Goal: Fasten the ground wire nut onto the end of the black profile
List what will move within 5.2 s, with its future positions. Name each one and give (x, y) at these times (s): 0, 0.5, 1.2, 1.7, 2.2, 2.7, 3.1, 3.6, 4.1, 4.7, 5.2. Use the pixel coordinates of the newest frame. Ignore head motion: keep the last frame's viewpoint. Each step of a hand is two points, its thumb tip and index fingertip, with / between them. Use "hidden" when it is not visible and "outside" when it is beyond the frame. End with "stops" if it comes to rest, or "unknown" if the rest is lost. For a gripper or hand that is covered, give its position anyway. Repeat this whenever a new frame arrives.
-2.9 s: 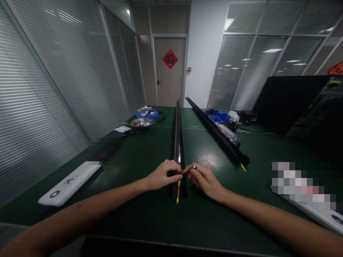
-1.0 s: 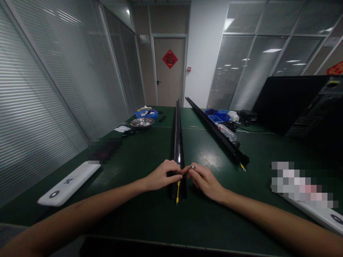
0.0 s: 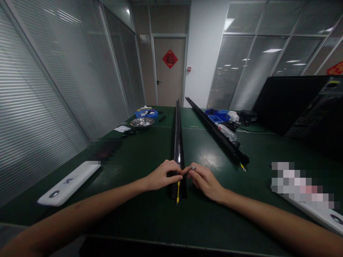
right hand: (191, 172)/(183, 176) (190, 173)/(184, 178) (191, 172)/(184, 176) (188, 172)/(183, 173) (185, 169)/(182, 171) stops

